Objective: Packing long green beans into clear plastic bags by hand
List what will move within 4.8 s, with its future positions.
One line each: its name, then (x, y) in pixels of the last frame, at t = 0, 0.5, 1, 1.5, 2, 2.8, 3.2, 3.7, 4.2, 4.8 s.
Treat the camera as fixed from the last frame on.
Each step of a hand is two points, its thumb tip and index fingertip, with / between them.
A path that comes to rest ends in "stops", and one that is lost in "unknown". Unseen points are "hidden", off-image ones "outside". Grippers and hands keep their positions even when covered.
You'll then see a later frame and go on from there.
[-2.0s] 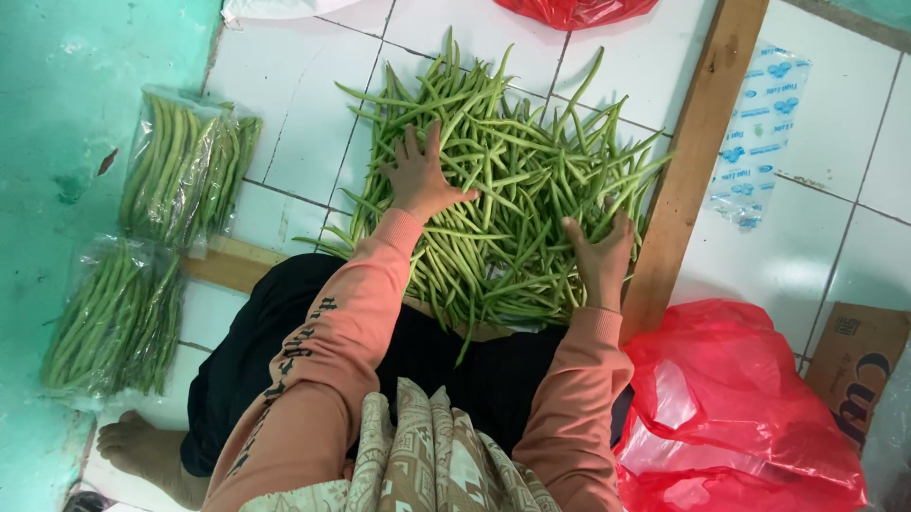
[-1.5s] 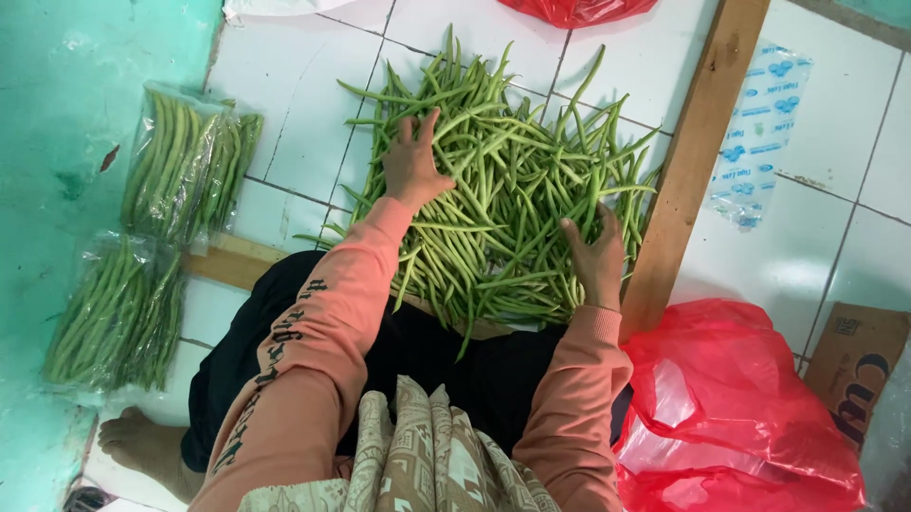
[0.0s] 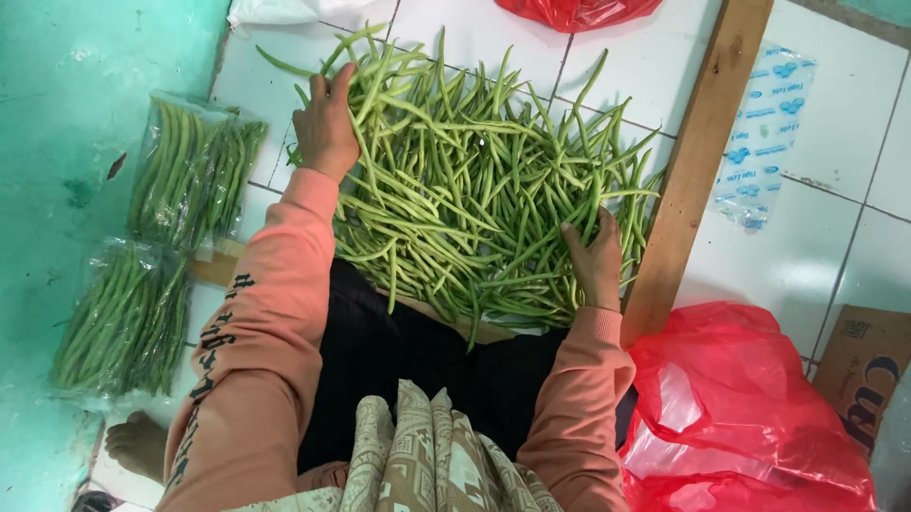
pile of loose green beans: (481, 191) (478, 191) (473, 187) (475, 186) (474, 181) stops
left hand: (340, 136)/(350, 66) (399, 190)/(417, 131) (414, 274)/(472, 240) (422, 241)/(464, 226) (444, 172)/(455, 122) (442, 216)/(442, 182) (437, 242)/(440, 178) (432, 234)/(435, 216) (433, 240)/(435, 225) (436, 258)/(446, 254)
right hand: (566, 224)/(602, 206) (566, 223)/(600, 209) (564, 224)/(598, 208) (564, 222)/(598, 207) (566, 224)/(597, 203) (565, 224)/(597, 204) (574, 222)/(586, 205) (580, 222)/(588, 203) (578, 224)/(586, 204) (559, 229)/(562, 206)

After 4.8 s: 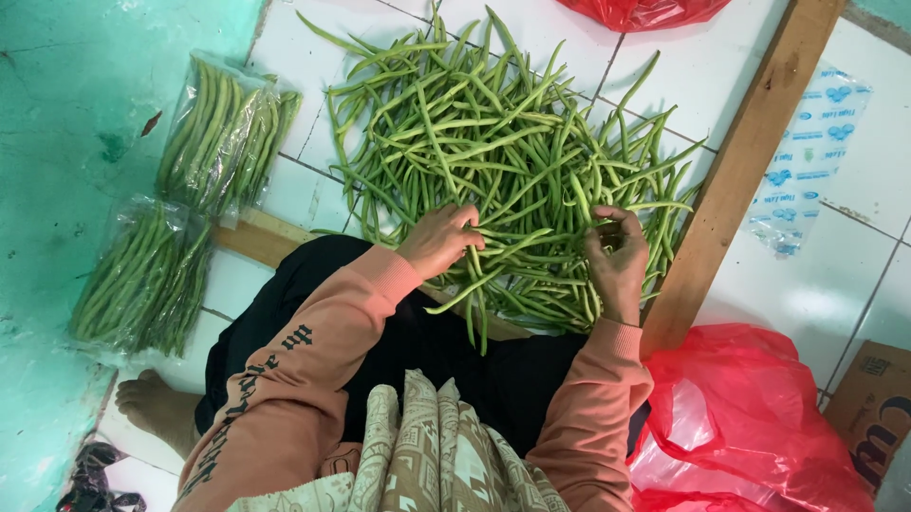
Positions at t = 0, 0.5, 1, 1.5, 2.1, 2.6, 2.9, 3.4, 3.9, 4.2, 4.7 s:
pile of loose green beans: (501, 174) (503, 175) (503, 174) (503, 175) (503, 175) (502, 174) (502, 172) (508, 179) (522, 185) (531, 183) (543, 184)
left hand: (460, 249)/(472, 246) (447, 213)/(451, 214) (438, 198)/(447, 191) (463, 221)/(478, 193) (465, 221)/(479, 191) (479, 225)/(490, 196) (437, 134)/(428, 93) (422, 83)/(375, 50) (458, 129)/(423, 92) (462, 149)/(434, 98) (484, 163)/(478, 98)
right hand: (592, 233)/(598, 210) (606, 227)/(625, 203) (592, 226)/(610, 195) (586, 212)/(579, 202) (716, 245)/(697, 221) (637, 220)/(649, 202) (638, 220)/(645, 204) (655, 223)/(664, 212) (624, 221)/(638, 220) (568, 240)/(631, 215) (570, 242)/(630, 202)

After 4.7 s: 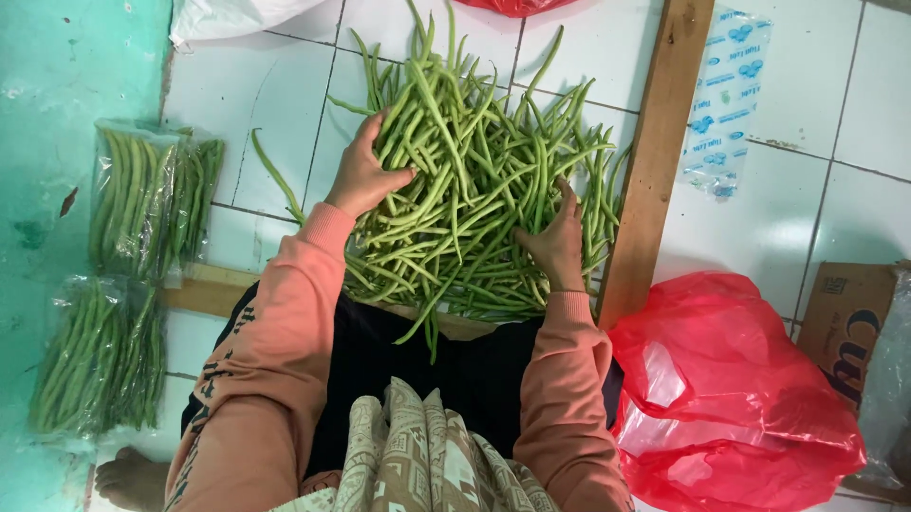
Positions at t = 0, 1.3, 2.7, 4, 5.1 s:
pile of loose green beans: (474, 179) (461, 184) (457, 186) (448, 186) (462, 186)
left hand: (409, 171)/(389, 109) (448, 202)/(449, 156) (395, 242)/(372, 208) (426, 342)/(427, 307) (421, 337)/(430, 309)
right hand: (514, 230)/(563, 179) (520, 237)/(542, 186) (482, 252)/(494, 214) (543, 298)/(545, 291) (465, 306)/(477, 278)

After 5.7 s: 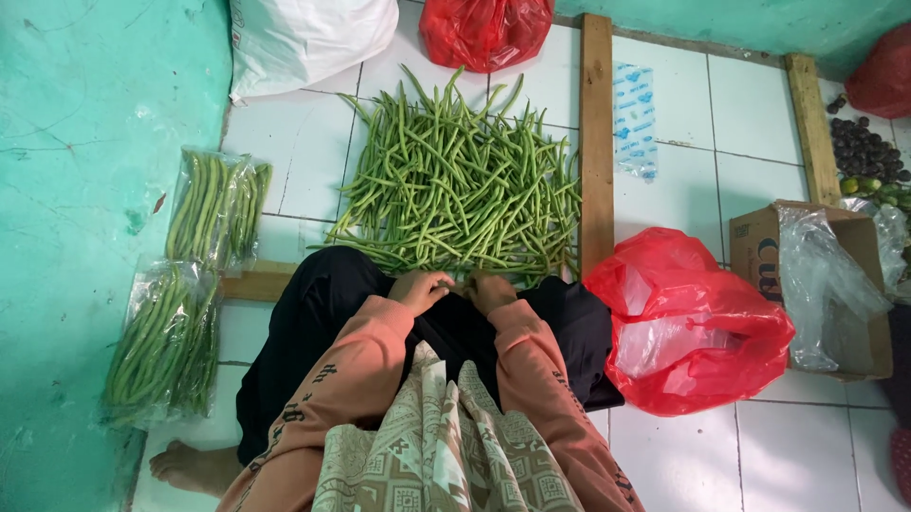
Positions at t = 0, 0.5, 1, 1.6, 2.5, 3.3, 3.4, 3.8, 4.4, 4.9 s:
small clear plastic bag: hidden hidden hidden hidden (660, 344) (562, 301) (503, 293) (454, 290) (442, 269) (491, 284)
left hand: (445, 285)/(453, 282) (441, 299)/(447, 283) (445, 304)/(451, 280) (582, 345)/(599, 323) (610, 383)/(620, 367) (490, 299)/(501, 316) (480, 284)/(489, 292) (451, 267)/(455, 261) (405, 244)/(413, 233) (445, 258)/(409, 221)
right hand: (464, 287)/(471, 280) (466, 295)/(470, 280) (464, 291)/(471, 274) (638, 341)/(656, 331) (658, 352)/(658, 357) (507, 340)/(517, 339) (477, 348)/(480, 344) (454, 372)/(459, 366) (512, 322)/(502, 308) (549, 296)/(555, 293)

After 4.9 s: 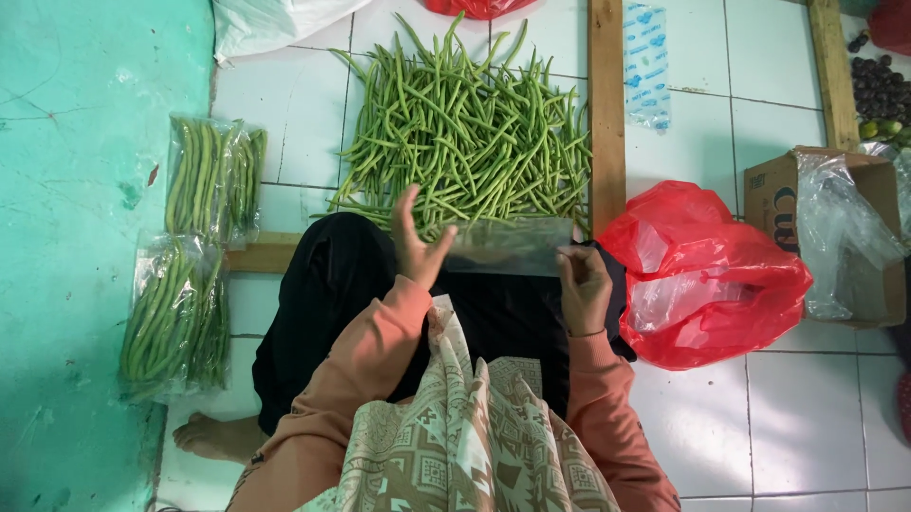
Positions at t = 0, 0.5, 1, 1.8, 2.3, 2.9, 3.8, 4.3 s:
small clear plastic bag: (501, 246) (424, 225) (413, 200) (458, 217) (467, 235) (442, 204) (449, 212) (461, 219)
long straight green bean: hidden hidden hidden (634, 227) (545, 226) hidden hidden hidden
long curved green bean: hidden hidden hidden hidden hidden hidden (524, 204) (549, 193)
left hand: (454, 220)/(415, 183) (417, 206)/(415, 199) (390, 194)/(400, 186) (447, 224)/(448, 218) (458, 232)/(459, 231) (422, 201)/(436, 202) (432, 210)/(447, 217) (441, 217)/(449, 222)
right hand: (562, 256)/(568, 253) (519, 206)/(518, 199) (475, 237)/(466, 228) (708, 237)/(714, 234) (591, 222)/(608, 218) (476, 216)/(474, 208) (540, 214)/(540, 209) (545, 220)/(546, 212)

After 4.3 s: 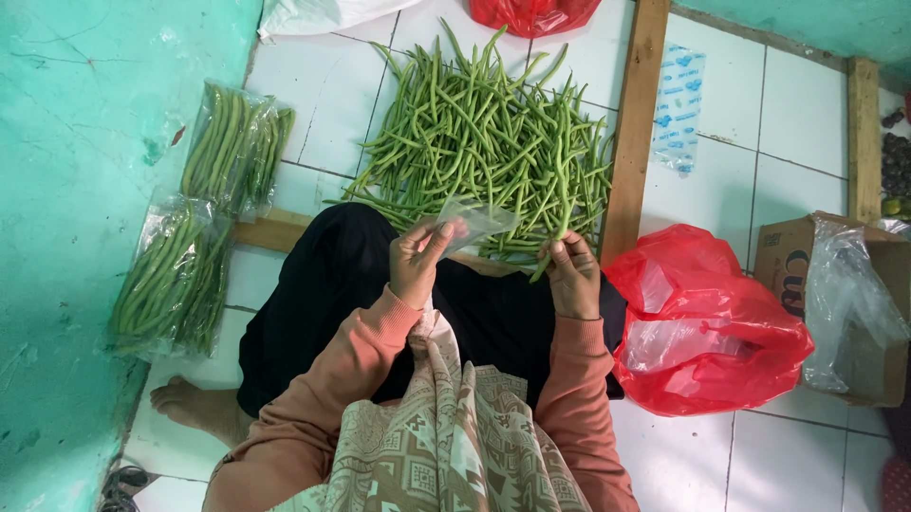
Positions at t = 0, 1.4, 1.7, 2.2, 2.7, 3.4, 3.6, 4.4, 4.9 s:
small clear plastic bag: (473, 228) (486, 252) (485, 253) (486, 248) (463, 217) (463, 215) (469, 220) (483, 237) (483, 241)
long curved green bean: (564, 216) (562, 249) (543, 262) (495, 252) hidden hidden hidden hidden hidden
long green bean: hidden hidden hidden hidden hidden (566, 195) (624, 202) (584, 256) (494, 244)
left hand: (453, 222)/(461, 229) (477, 244)/(481, 241) (477, 239)/(481, 236) (476, 240)/(477, 239) (444, 212)/(451, 214) (443, 213)/(449, 215) (446, 217)/(451, 218) (466, 237)/(469, 234) (465, 238)/(469, 236)
right hand: (556, 242)/(558, 234) (534, 246)/(545, 229) (567, 245)/(565, 234) (508, 251)/(513, 243) (538, 218)/(533, 210) (557, 199)/(562, 197) (688, 234)/(687, 225) (644, 270)/(643, 262) (489, 251)/(490, 243)

